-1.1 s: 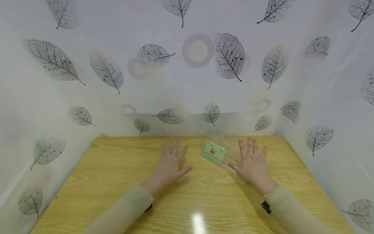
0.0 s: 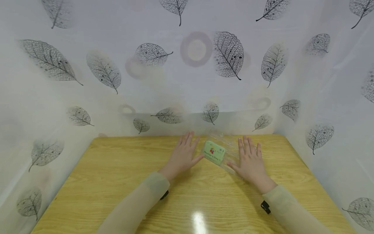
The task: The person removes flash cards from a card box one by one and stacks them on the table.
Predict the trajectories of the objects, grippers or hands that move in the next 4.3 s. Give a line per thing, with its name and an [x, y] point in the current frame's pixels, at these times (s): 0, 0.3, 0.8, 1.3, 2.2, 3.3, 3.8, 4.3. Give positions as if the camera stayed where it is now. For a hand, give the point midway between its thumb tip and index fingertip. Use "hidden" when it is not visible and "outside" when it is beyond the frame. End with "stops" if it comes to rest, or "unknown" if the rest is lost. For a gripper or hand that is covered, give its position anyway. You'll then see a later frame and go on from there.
clear plastic card box: [221, 153] [219, 154] [213, 156] [207, 157] [199, 159] [195, 160] stops
green Mother's Day flash card: [214, 152] [211, 153] [205, 157] [200, 160] [194, 164] [189, 167] stops
left hand: [201, 145] [202, 144] [201, 145] [198, 143] [193, 145] [186, 149] [184, 150] [183, 151]
right hand: [234, 151] [231, 151] [225, 152] [219, 153] [212, 155] [208, 153] stops

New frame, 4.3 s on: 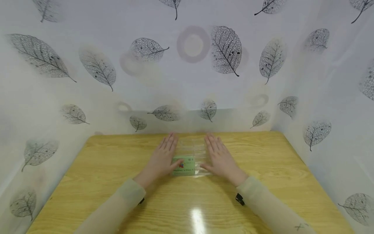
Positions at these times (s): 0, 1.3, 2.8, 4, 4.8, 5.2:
clear plastic card box: [190, 159] [185, 164] stops
green Mother's Day flash card: [184, 166] [178, 171] stops
left hand: [180, 149] [175, 153] [175, 155] [171, 154] [164, 151] [162, 151]
right hand: [202, 152] [198, 159] [195, 158] unknown

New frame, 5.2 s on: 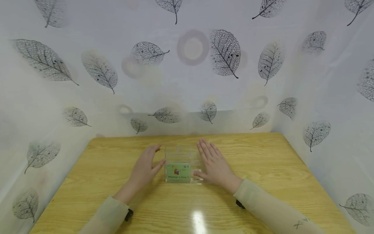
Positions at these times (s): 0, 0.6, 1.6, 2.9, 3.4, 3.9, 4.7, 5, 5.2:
green Mother's Day flash card: [178, 172] [178, 172] [178, 172] [179, 172] [177, 171] [176, 170] [175, 166] [173, 164] [172, 164]
left hand: [163, 152] [161, 155] [165, 163] [167, 165] [166, 163] [165, 162] [163, 159] [162, 156] [161, 156]

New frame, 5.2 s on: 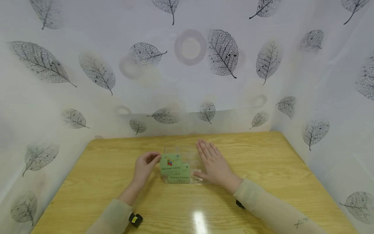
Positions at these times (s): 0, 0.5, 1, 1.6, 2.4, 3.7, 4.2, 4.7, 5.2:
green Mother's Day flash card: [171, 164] [167, 164] [160, 165] [150, 167] [146, 171] [150, 177] stops
left hand: [160, 156] [156, 155] [148, 155] [137, 158] [136, 163] [136, 167] [135, 165] [135, 164] [140, 163]

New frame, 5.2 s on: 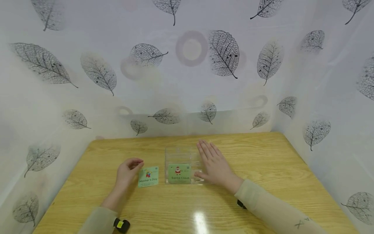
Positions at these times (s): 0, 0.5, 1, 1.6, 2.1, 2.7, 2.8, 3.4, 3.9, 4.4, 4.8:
left hand: [141, 163] [149, 164] [155, 165] [162, 165] [165, 165] [167, 166] [167, 166] [168, 167] [169, 168] [168, 166] [168, 164]

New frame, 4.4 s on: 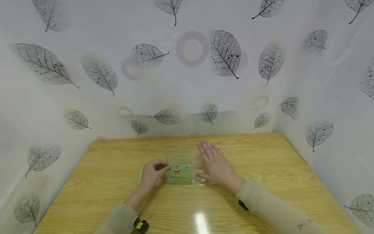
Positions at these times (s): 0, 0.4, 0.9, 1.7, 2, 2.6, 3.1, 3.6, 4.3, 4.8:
green Santa Claus flash card: [179, 173] [178, 171] [177, 170] [176, 167] [175, 166] [173, 165] [168, 166] [164, 166] [156, 167] [152, 168]
left hand: [169, 167] [169, 165] [167, 164] [166, 161] [165, 161] [161, 160] [157, 159] [153, 160] [145, 160] [141, 162]

